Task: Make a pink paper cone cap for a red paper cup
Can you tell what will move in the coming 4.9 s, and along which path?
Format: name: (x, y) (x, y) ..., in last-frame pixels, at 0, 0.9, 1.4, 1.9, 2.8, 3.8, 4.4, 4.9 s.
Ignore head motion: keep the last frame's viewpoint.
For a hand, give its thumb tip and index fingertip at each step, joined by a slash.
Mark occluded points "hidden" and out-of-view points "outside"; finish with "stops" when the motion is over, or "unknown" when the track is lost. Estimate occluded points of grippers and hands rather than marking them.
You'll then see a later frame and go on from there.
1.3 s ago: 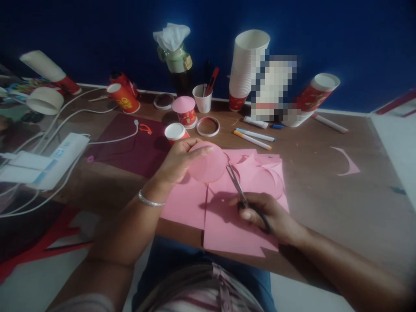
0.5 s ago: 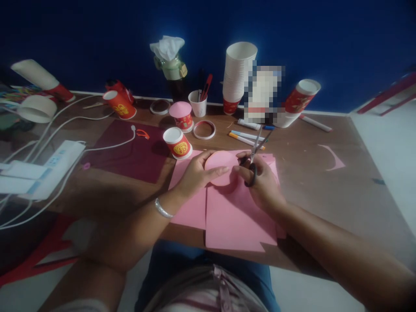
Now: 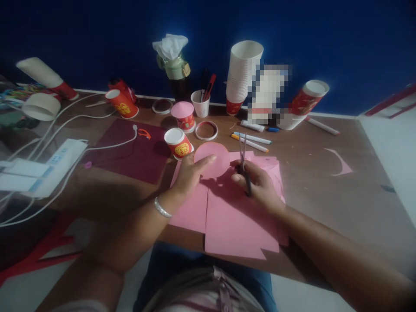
black-handled scissors: (243, 163) (241, 176) (240, 176) (240, 174) (240, 175) stops
left hand: (219, 156)/(217, 157) (221, 161)/(220, 157) (222, 163)/(223, 159) (224, 163)/(222, 159) (226, 163)/(223, 162) (225, 163)/(222, 160) (224, 161)/(219, 160) (222, 160)/(218, 157)
right hand: (227, 176)/(229, 167) (232, 190)/(241, 193) (232, 188)/(244, 193) (231, 188)/(243, 193) (231, 187)/(242, 191) (232, 188)/(243, 194) (233, 187)/(235, 191) (233, 187)/(232, 191)

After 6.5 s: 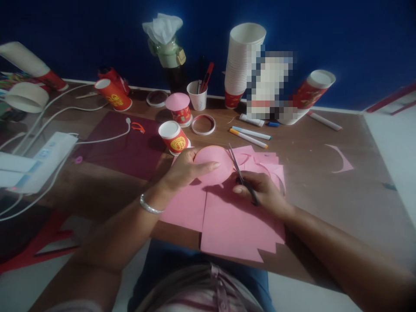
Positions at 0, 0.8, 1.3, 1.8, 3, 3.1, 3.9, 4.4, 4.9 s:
black-handled scissors: (239, 174) (238, 175) (238, 174) (238, 175) (246, 173) (245, 173) (236, 176) (270, 181) (313, 165)
pink paper circle: (213, 164) (214, 166) (213, 165) (211, 163) (208, 154) (207, 154) (213, 160) (207, 153) (209, 157)
left hand: (221, 166)/(220, 156) (221, 169)/(220, 159) (220, 167)/(220, 157) (220, 163)/(219, 156) (213, 154)/(211, 149) (213, 153)/(211, 150) (219, 160)/(215, 156) (210, 149)/(208, 151) (215, 154)/(212, 155)
right hand: (231, 190)/(236, 192) (230, 190)/(243, 194) (229, 190)/(233, 192) (231, 189)/(228, 190) (234, 185)/(231, 184) (234, 185)/(231, 185) (229, 187)/(236, 191) (252, 179)/(264, 170) (305, 171)/(307, 158)

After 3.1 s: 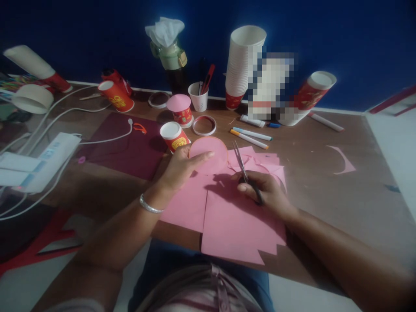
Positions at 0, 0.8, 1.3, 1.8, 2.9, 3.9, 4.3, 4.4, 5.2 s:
black-handled scissors: (244, 173) (235, 176) (269, 181) (314, 167) (301, 163) (323, 191) (323, 191) (323, 191) (307, 173)
pink paper circle: (208, 154) (214, 160) (208, 154) (210, 157) (210, 160) (208, 158) (215, 163) (222, 174) (218, 164)
pink paper sheet with cutouts: (241, 211) (241, 211) (241, 211) (241, 211) (241, 211) (245, 193) (248, 200) (254, 202) (247, 204)
left hand: (214, 154)/(212, 150) (220, 160)/(216, 157) (211, 150)/(209, 151) (216, 155)/(213, 156) (216, 156)/(213, 156) (214, 155)/(214, 152) (218, 163)/(218, 162) (225, 173)/(224, 172) (224, 164)/(217, 165)
right hand: (234, 186)/(232, 186) (229, 188)/(237, 192) (253, 180)/(264, 171) (307, 172)/(308, 159) (308, 170)/(302, 162) (279, 160)/(277, 163) (262, 166)/(249, 156) (256, 167)/(245, 161) unknown

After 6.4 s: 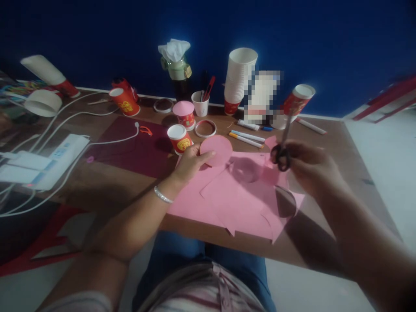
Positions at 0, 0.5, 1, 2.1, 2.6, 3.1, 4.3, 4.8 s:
black-handled scissors: (283, 146) (252, 149) (240, 170) (239, 169) (240, 170) (240, 171) (277, 163) (283, 164)
pink paper circle: (216, 151) (213, 148) (213, 147) (219, 152) (219, 152) (219, 151) (218, 151) (227, 171)
left hand: (218, 151)/(215, 150) (216, 149)/(213, 148) (215, 148)/(215, 147) (220, 152)/(216, 155) (220, 153)/(216, 156) (220, 153)/(215, 156) (218, 152)/(217, 151) (217, 165)/(227, 165)
right hand: (276, 157)/(275, 148) (254, 164)/(251, 157) (244, 185)/(235, 172) (248, 181)/(235, 171) (250, 181)/(236, 171) (249, 181)/(235, 171) (290, 170)/(284, 159) (276, 166)/(272, 165)

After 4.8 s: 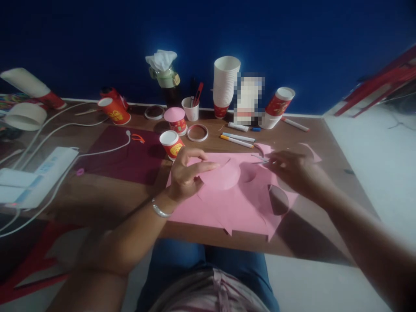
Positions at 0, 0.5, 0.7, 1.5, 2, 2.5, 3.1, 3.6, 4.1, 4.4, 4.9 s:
pink paper circle: (220, 172) (224, 169) (220, 172) (222, 179) (215, 170) (218, 177) (213, 182) stops
white glue stick: (238, 127) (238, 127) (238, 127) (238, 127) (238, 127) (238, 127) (226, 152) (225, 165) (235, 149) (232, 154) (223, 162)
small translucent glue cap: hidden hidden hidden hidden hidden hidden (214, 150) (214, 168) (219, 149) stops
left hand: (210, 167)/(220, 166) (205, 152)/(211, 146) (220, 164)/(212, 168) (227, 177)/(216, 179) (217, 162)/(213, 162) (220, 176)/(222, 166) (218, 159)/(216, 140) (224, 172)/(221, 167) (216, 155)/(217, 151) (212, 157)/(218, 140) (224, 166)/(221, 162)
right hand: (266, 164)/(262, 163) (228, 170)/(232, 176) (226, 174)/(228, 178) (225, 173)/(226, 164) (234, 177)/(234, 179) (250, 133)/(248, 137) (229, 152)/(227, 151) (227, 165)/(223, 166) (241, 150)/(239, 153) (238, 152)/(235, 155) (233, 161)/(228, 162)

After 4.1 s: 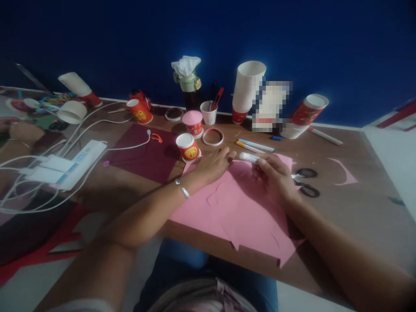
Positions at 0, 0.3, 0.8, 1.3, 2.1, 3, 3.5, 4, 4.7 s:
white glue stick: (251, 159) (248, 164) (236, 172) (235, 177) (267, 159) (252, 171) (240, 186) (232, 191) (233, 188)
left hand: (229, 162)/(231, 158) (225, 163)/(233, 147) (237, 176)/(234, 172) (237, 181)/(234, 176) (227, 204)/(231, 195) (225, 204)/(229, 194) (222, 201)/(220, 201) (222, 200)/(216, 203) (222, 200)/(220, 201)
right hand: (257, 161)/(254, 164) (254, 163)/(249, 165) (248, 173)/(242, 171) (247, 170)/(250, 188) (273, 154)/(270, 159) (253, 168)/(257, 170) (235, 190)/(238, 186) (228, 196)/(233, 192) (230, 191)/(234, 189)

